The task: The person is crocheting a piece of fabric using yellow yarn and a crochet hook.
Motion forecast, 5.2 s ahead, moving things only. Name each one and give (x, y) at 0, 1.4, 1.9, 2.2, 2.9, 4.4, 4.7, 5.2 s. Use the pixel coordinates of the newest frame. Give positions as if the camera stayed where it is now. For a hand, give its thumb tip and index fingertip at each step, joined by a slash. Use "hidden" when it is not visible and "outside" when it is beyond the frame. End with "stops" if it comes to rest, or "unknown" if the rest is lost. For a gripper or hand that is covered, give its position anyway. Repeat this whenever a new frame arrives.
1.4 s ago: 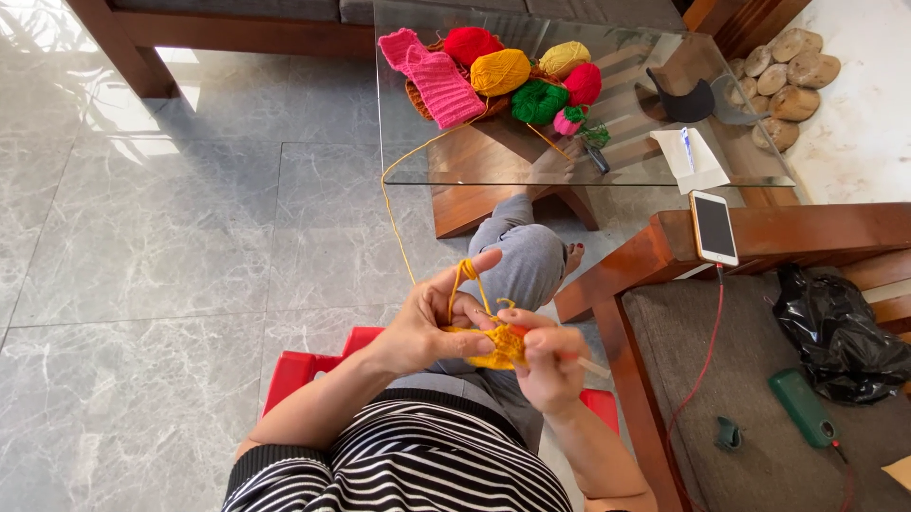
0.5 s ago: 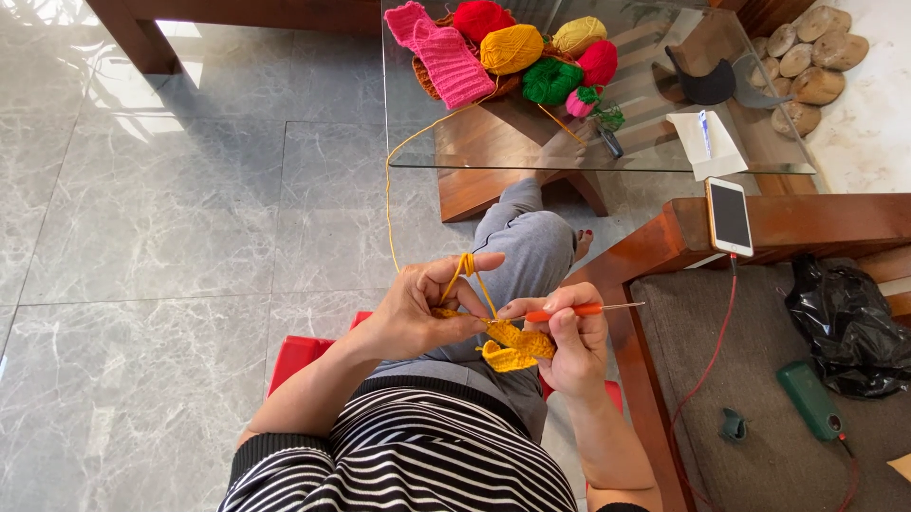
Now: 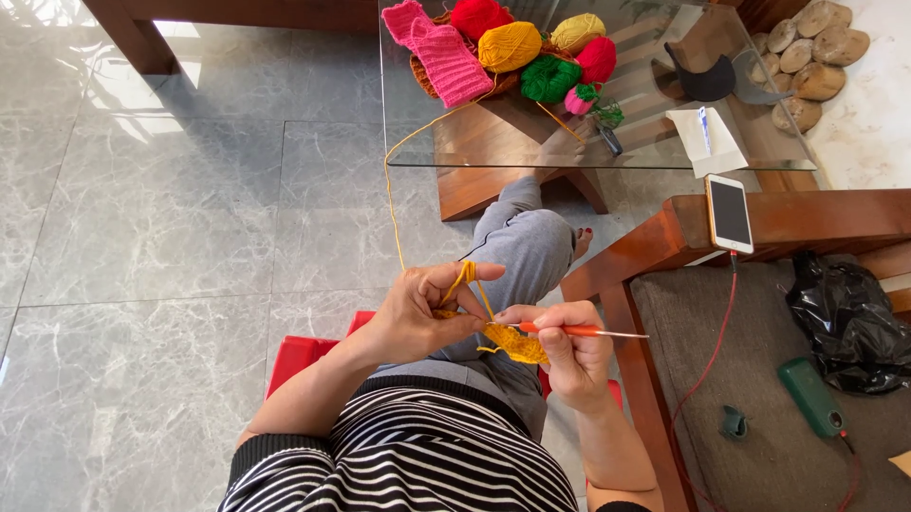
orange-handled crochet hook: (572, 330) (537, 361) (577, 344) (577, 318) (563, 321) (579, 337) (573, 346) (566, 342)
yellow crocheted piece: (515, 343) (503, 311) (515, 337) (521, 344) (511, 330) (516, 335) (516, 336) (517, 327)
left hand: (487, 327)/(504, 268) (491, 319)/(496, 246) (482, 314)/(487, 283) (495, 330)/(504, 271) (508, 336)/(508, 273) (500, 331)/(509, 264) (500, 334)/(506, 267) (502, 311)/(494, 241)
right hand: (548, 326)/(543, 320) (508, 356)/(508, 349) (555, 340)/(552, 330) (569, 317)/(564, 310) (546, 317)/(540, 312) (561, 332)/(557, 324) (552, 340)/(549, 331) (541, 331)/(537, 322)

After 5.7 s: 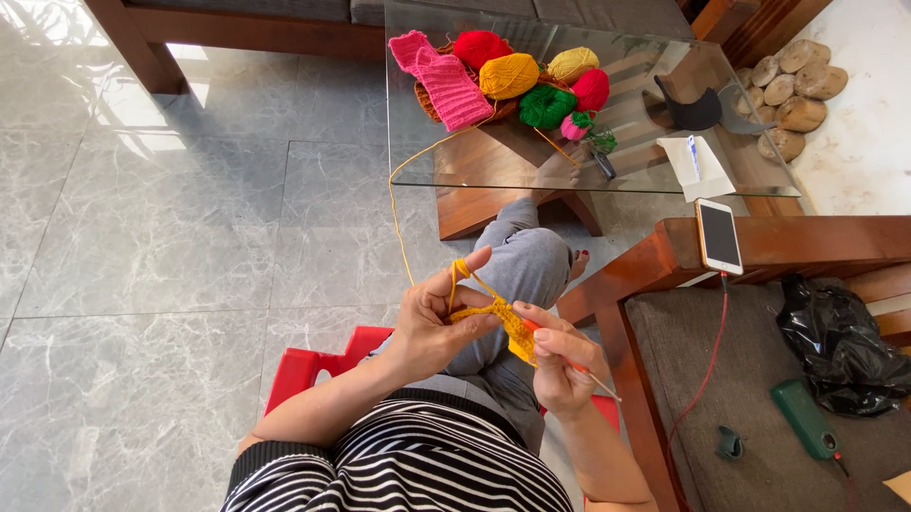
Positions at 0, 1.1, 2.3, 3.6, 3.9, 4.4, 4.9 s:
orange-handled crochet hook: (561, 353) (543, 360) (581, 356) (565, 359) (571, 340) (567, 339) (529, 352)
yellow crocheted piece: (515, 331) (503, 320) (520, 342) (513, 342) (521, 351) (516, 349) (512, 323)
left hand: (507, 320)/(494, 249) (498, 323)/(494, 305) (496, 318)/(495, 276) (507, 350)/(474, 227) (496, 335)/(468, 227) (498, 345)/(495, 250) (504, 329)/(462, 230)
right hand: (545, 348)/(541, 339) (525, 349)/(520, 344) (569, 352)/(566, 339) (548, 357)/(545, 346) (563, 340)/(557, 331) (556, 339)/(548, 333) (515, 341)/(505, 340)

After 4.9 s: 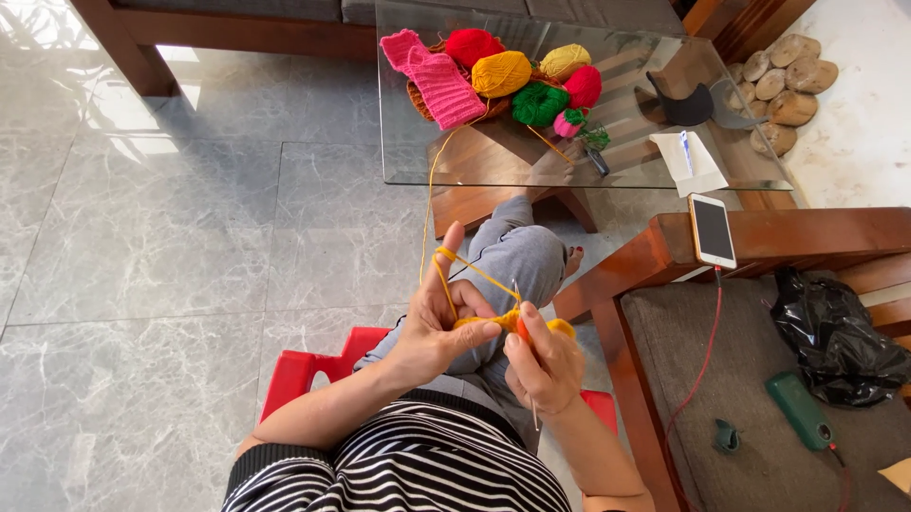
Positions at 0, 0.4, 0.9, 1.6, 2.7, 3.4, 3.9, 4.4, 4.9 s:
orange-handled crochet hook: (525, 350) (562, 329) (566, 323) (579, 330) (580, 341) (572, 343) (569, 336) (546, 361) (522, 343)
yellow crocheted piece: (508, 321) (522, 350) (521, 354) (524, 352) (524, 349) (520, 342) (519, 343) (504, 327) (469, 312)
left hand: (500, 328)/(456, 229) (499, 341)/(482, 234) (493, 329)/(478, 232) (490, 324)/(483, 246) (495, 319)/(494, 275) (490, 309)/(493, 295) (493, 310)/(495, 309) (495, 306)/(447, 231) (501, 315)/(456, 226)
right hand: (511, 340)/(502, 339) (572, 330)/(564, 328) (576, 320)/(562, 317) (573, 325)/(564, 322) (563, 333)/(558, 327) (543, 333)/(541, 325) (546, 327)/(541, 319) (519, 348)/(520, 337) (500, 335)/(498, 326)

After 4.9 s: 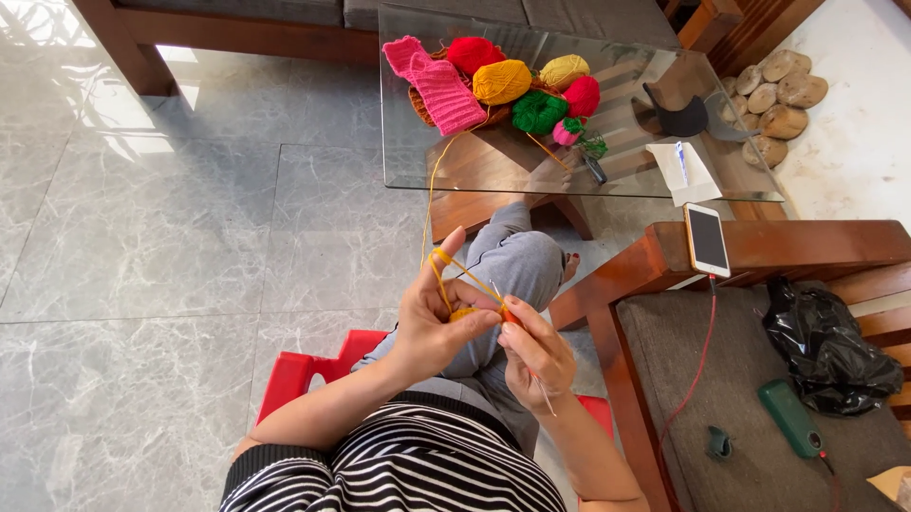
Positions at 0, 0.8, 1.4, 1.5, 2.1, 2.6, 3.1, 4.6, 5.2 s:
orange-handled crochet hook: (522, 346) (556, 362) (562, 330) (555, 333) (564, 322) (574, 344) (535, 360) (511, 355) (511, 367)
yellow crocheted piece: (470, 314) (505, 337) (514, 346) (510, 342) (515, 342) (516, 343) (504, 322) (493, 320) (516, 331)
left hand: (501, 317)/(458, 228) (487, 315)/(488, 263) (495, 325)/(491, 247) (498, 326)/(488, 244) (493, 329)/(481, 239) (490, 326)/(483, 248) (495, 325)/(437, 235) (476, 299)/(422, 211) (476, 346)/(470, 224)
right hand: (500, 337)/(498, 328) (533, 355)/(536, 346) (554, 328)/(553, 324) (542, 331)/(541, 324) (560, 323)/(553, 314) (557, 340)/(554, 332) (508, 349)/(510, 341) (493, 347)/(496, 343) (497, 367)/(502, 371)

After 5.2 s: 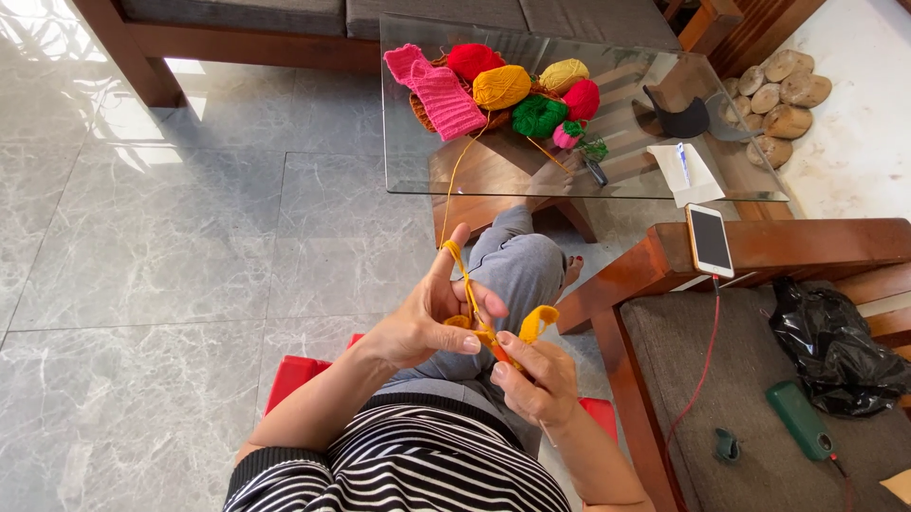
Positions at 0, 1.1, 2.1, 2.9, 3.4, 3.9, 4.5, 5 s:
orange-handled crochet hook: (511, 367) (552, 377) (557, 334) (574, 330) (578, 335) (578, 345) (548, 357) (618, 329)
yellow crocheted piece: (515, 331) (502, 351) (510, 350) (519, 348) (519, 348) (519, 346) (514, 329) (580, 296)
left hand: (475, 346)/(469, 226) (481, 342)/(455, 216) (491, 343)/(478, 234) (486, 337)/(470, 235) (492, 338)/(487, 244) (493, 332)/(490, 255) (500, 331)/(458, 225) (432, 269)/(450, 238)
right hand: (497, 367)/(502, 371) (526, 369)/(526, 362) (542, 334)/(537, 328) (568, 329)/(563, 320) (572, 335)/(569, 329) (566, 343)/(563, 333) (528, 347)/(529, 333) (604, 322)/(611, 308)

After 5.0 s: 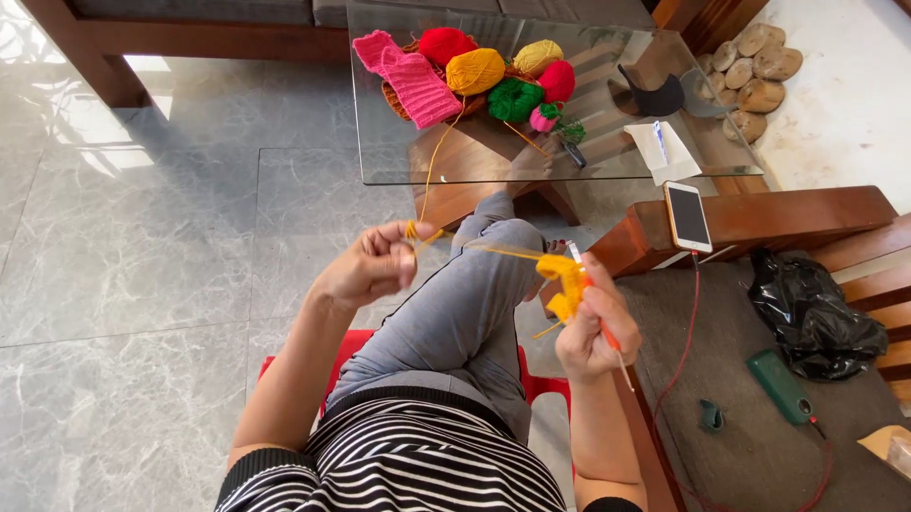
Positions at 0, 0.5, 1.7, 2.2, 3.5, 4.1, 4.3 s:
orange-handled crochet hook: (601, 316) (775, 316) (657, 337) (598, 359) (564, 308) stops
yellow crocheted piece: (562, 284) (725, 286) (613, 305) (551, 309) (516, 321) (515, 336) (514, 336)
left hand: (413, 264)/(429, 231) (320, 216)/(331, 192) (466, 271)/(454, 315) (524, 261)/(540, 209) (500, 313)/(500, 291) (494, 337)/(503, 301) (489, 332)/(496, 303)
right hand: (587, 309)/(593, 295) (776, 306)/(774, 298) (648, 319)/(652, 315) (576, 334)/(576, 325) (565, 311)/(555, 304) (578, 304)/(563, 301) (574, 300)/(559, 296)

